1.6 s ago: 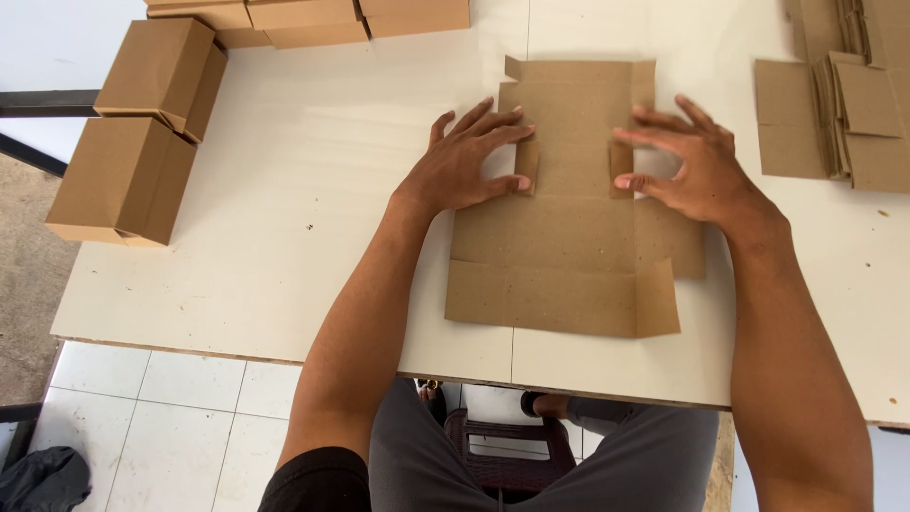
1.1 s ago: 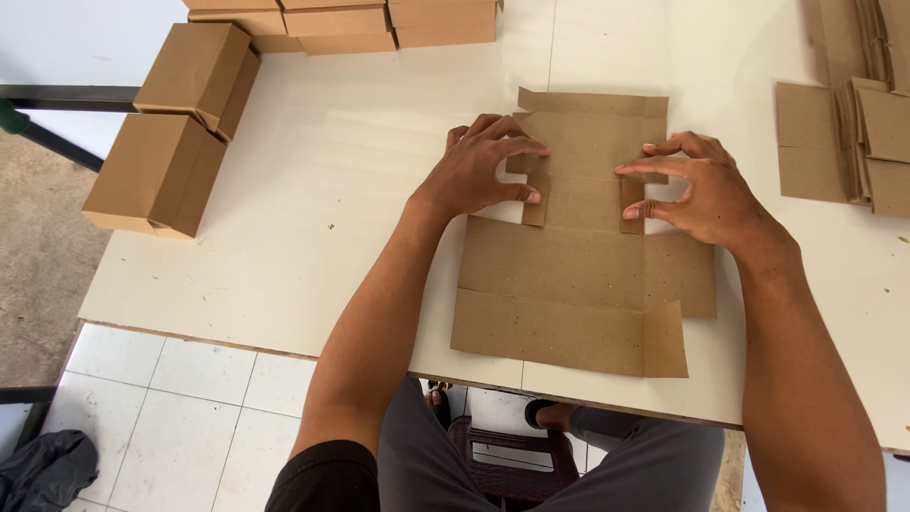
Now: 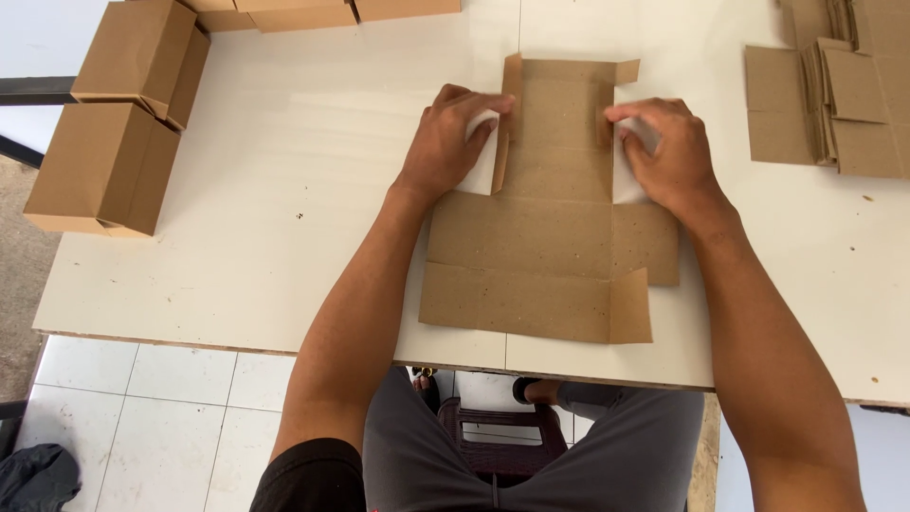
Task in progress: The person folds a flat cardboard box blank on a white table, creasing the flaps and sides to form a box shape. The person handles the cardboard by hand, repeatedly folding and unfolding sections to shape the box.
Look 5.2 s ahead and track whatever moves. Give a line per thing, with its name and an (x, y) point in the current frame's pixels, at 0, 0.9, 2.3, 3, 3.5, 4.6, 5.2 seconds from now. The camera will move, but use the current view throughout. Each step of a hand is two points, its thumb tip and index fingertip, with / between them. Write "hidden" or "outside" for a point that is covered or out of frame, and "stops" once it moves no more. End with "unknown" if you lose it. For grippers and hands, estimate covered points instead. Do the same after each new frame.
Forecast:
flat brown cardboard box blank: (555, 201) (555, 240) (546, 245) stops
left hand: (484, 125)/(508, 105) (504, 149)/(509, 141) (499, 133)/(510, 75) (485, 116)/(510, 76) (500, 127)/(480, 136) (492, 132)/(510, 120) (506, 131)/(504, 91)
right hand: (626, 131)/(609, 118) (587, 171)/(586, 141) (593, 152)/(595, 123) (612, 131)/(601, 106) (612, 143)/(610, 140) (611, 139)/(583, 125) (592, 141)/(593, 91)

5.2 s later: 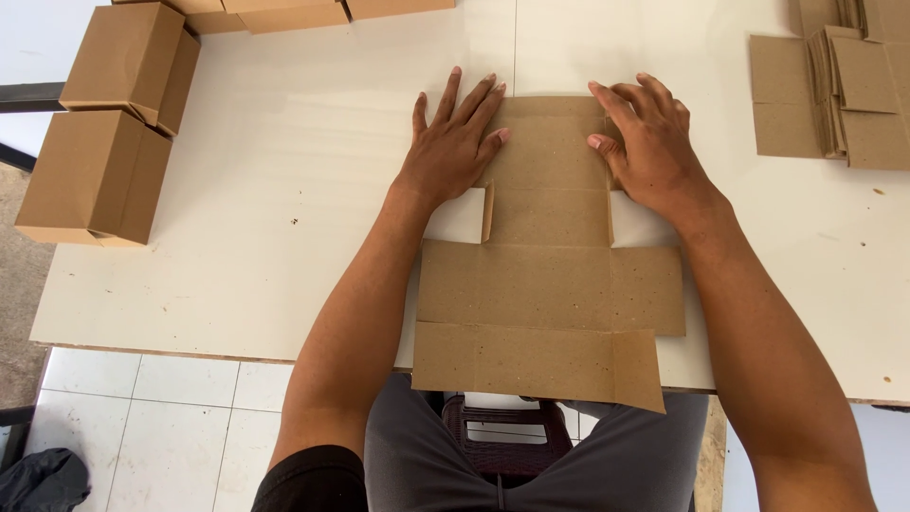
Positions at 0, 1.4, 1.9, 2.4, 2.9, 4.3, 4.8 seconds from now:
flat brown cardboard box blank: (549, 246) (547, 241) (551, 186) (553, 190) (549, 188) (549, 182) (549, 179)
left hand: (504, 130)/(502, 88) (488, 216)/(497, 172) (497, 151)/(503, 132) (463, 116)/(485, 136) (507, 221)/(513, 184) (494, 173)/(479, 175) (478, 192)/(474, 171)
right hand: (593, 138)/(594, 87) (603, 229)/(605, 190) (606, 156)/(604, 135) (632, 159)/(629, 152) (588, 242)/(583, 191) (626, 204)/(630, 178) (632, 173)/(641, 185)

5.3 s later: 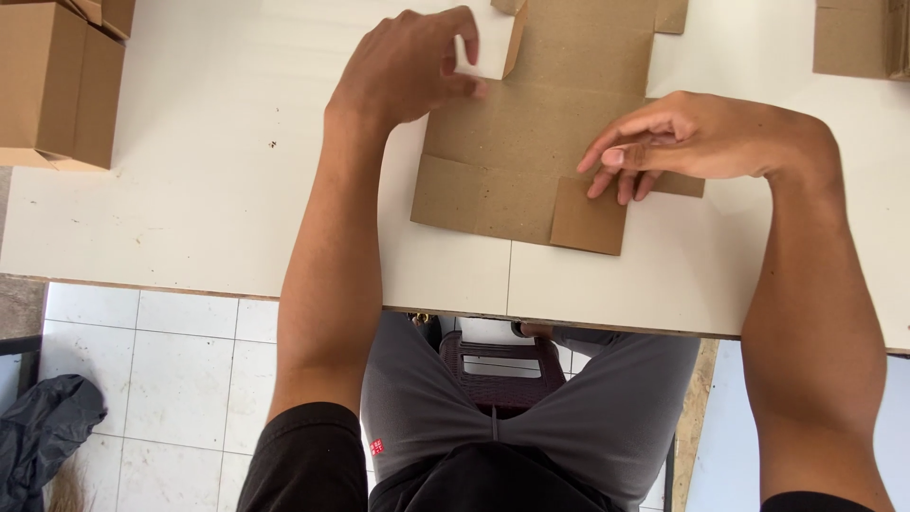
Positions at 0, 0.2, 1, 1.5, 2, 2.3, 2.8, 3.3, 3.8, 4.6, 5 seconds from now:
flat brown cardboard box blank: (573, 90) (576, 91) (588, 89) (582, 93) (583, 94) (580, 92) (563, 102) (572, 151) (564, 160) (553, 178) (552, 178)
left hand: (477, 94)/(463, 65) (425, 95)/(402, 112) (540, 255)/(560, 157) (540, 174)/(550, 139) (557, 50)/(564, 82) outside/(496, 13) (473, 30)/outside (484, 27)/(518, 35) (503, 37)/(515, 6) outside outside
right hand: (603, 161)/(577, 178) (607, 159)/(584, 176) (627, 248)/(619, 178) (621, 222)/(634, 161) (630, 167)/(645, 228) (662, 92)/(736, 116) (668, 28)/outside (674, 45)/(612, 25) (628, 41)/(611, 12) outside (642, 1)/outside

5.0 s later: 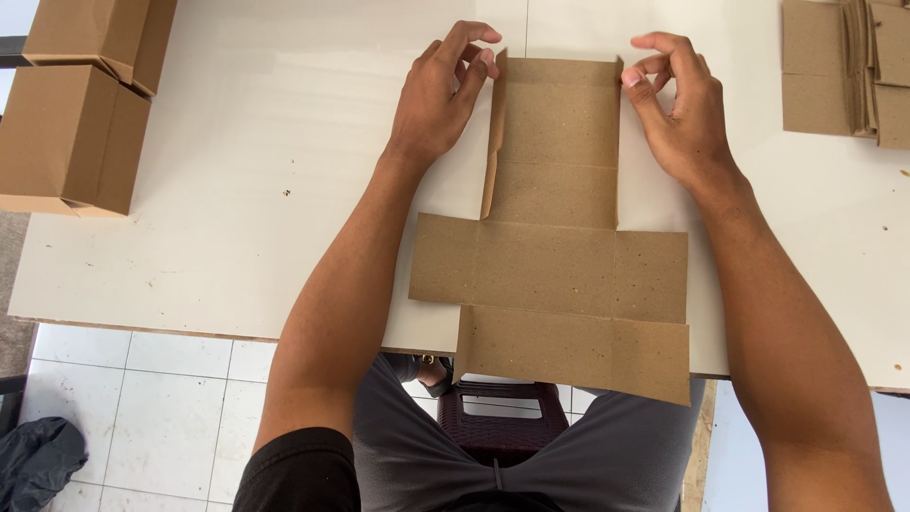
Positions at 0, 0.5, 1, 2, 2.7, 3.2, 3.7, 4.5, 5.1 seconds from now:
left hand: (486, 54)/(497, 45) (510, 99)/(517, 67) (535, 106)/(545, 79) (506, 95)/(539, 79) (458, 81)/(465, 59) (493, 90)/(501, 59) (491, 102)/(504, 32) (481, 79)/(468, 73) (489, 91)/(469, 50)
right hand: (626, 74)/(635, 47) (591, 118)/(597, 80) (594, 105)/(572, 99) (591, 109)/(587, 86) (654, 112)/(661, 86) (643, 93)/(633, 74) (625, 102)/(641, 51) (650, 79)/(653, 71) (632, 93)/(658, 59)

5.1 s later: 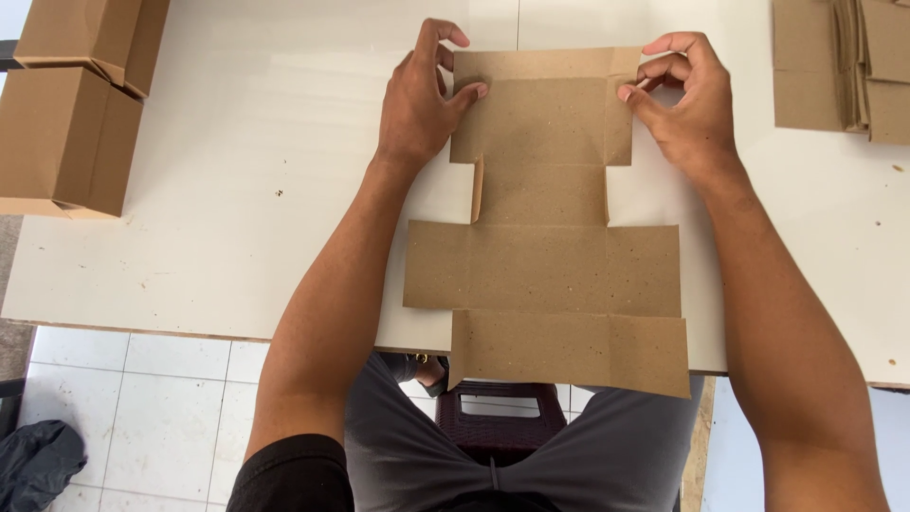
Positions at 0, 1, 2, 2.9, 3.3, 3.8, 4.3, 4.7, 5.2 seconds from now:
flat brown cardboard box blank: (540, 225) (534, 226) (534, 228) (540, 226) (543, 227) (549, 226) (550, 226) (556, 229) (565, 242)
left hand: (480, 90)/(459, 49) (473, 85)/(465, 48) (463, 78)/(460, 47) (473, 84)/(468, 68) (497, 105)/(501, 84) (502, 114)/(517, 91) (499, 112)/(517, 69) (510, 119)/(520, 82) (508, 117)/(548, 93)
right hand: (623, 90)/(648, 56) (624, 82)/(635, 74) (636, 80)/(633, 71) (629, 84)/(630, 47) (626, 82)/(633, 42) (624, 70)/(658, 54) (627, 91)/(611, 76) (635, 97)/(606, 89) (636, 109)/(602, 99)

